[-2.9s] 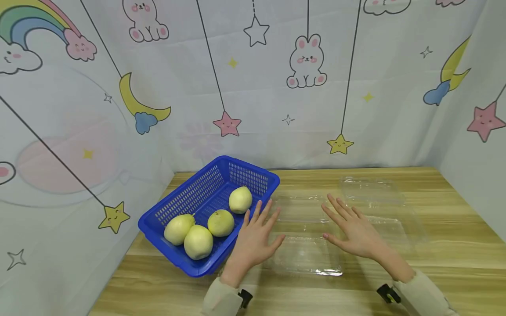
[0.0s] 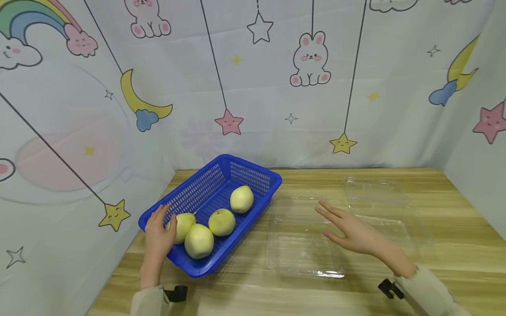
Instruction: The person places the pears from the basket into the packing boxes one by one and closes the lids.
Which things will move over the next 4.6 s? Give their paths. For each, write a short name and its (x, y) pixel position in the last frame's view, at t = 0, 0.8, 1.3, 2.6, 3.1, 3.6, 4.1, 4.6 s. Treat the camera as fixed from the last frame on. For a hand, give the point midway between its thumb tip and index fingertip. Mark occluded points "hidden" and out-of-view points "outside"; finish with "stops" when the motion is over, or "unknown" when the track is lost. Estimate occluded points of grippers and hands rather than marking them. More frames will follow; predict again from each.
left hand: (170, 210) (154, 209) (154, 210) stops
right hand: (314, 219) (303, 210) (295, 205) (263, 194) (251, 192) (242, 192) (236, 194) (232, 197)

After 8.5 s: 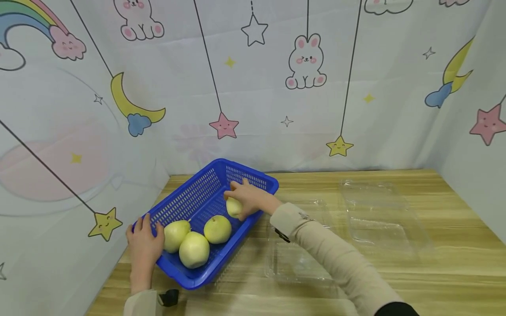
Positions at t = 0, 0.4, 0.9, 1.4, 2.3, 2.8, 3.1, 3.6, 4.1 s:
pale yellow pear: (236, 205) (236, 203) (239, 200) (247, 199) (273, 205) (282, 218) (285, 231) (286, 245) (287, 255)
right hand: (228, 209) (229, 208) (232, 205) (240, 205) (267, 212) (276, 224) (279, 236) (279, 252) (280, 260)

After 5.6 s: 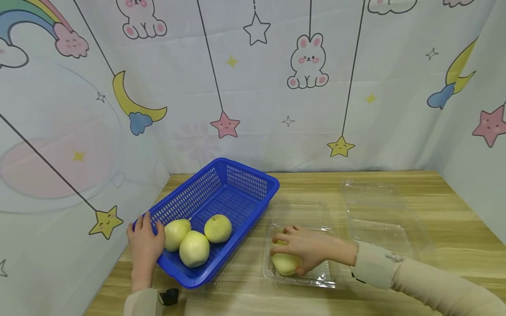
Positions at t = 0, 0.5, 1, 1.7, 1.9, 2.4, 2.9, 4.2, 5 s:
right hand: (278, 262) (279, 263) (277, 263) (267, 249) (263, 243) (256, 232) (251, 225) (225, 218) (217, 217)

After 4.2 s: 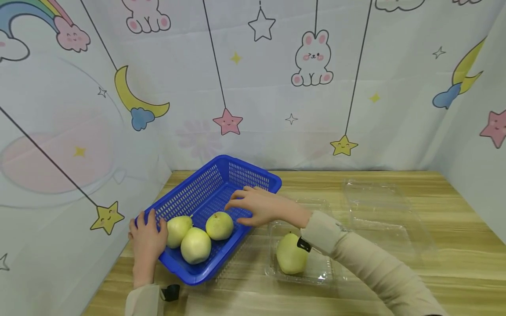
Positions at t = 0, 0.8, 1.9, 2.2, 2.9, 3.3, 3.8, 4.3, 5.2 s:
right hand: (227, 215) (219, 215) (214, 222) (214, 223) (213, 221) (214, 223) stops

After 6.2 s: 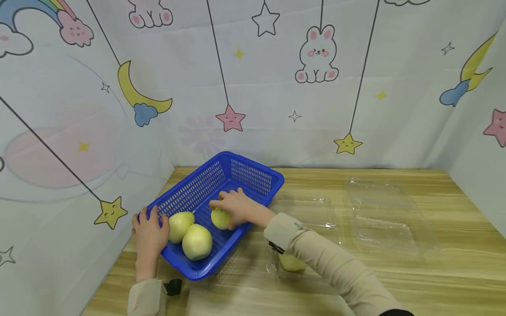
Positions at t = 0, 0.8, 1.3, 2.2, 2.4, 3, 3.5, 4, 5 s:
round yellow-green pear: (224, 216) (228, 212) (232, 210) (240, 208) (244, 208) (262, 213) (284, 222) (302, 230) (320, 244)
right hand: (217, 218) (222, 215) (227, 212) (236, 211) (240, 211) (258, 215) (279, 224) (296, 232) (312, 245)

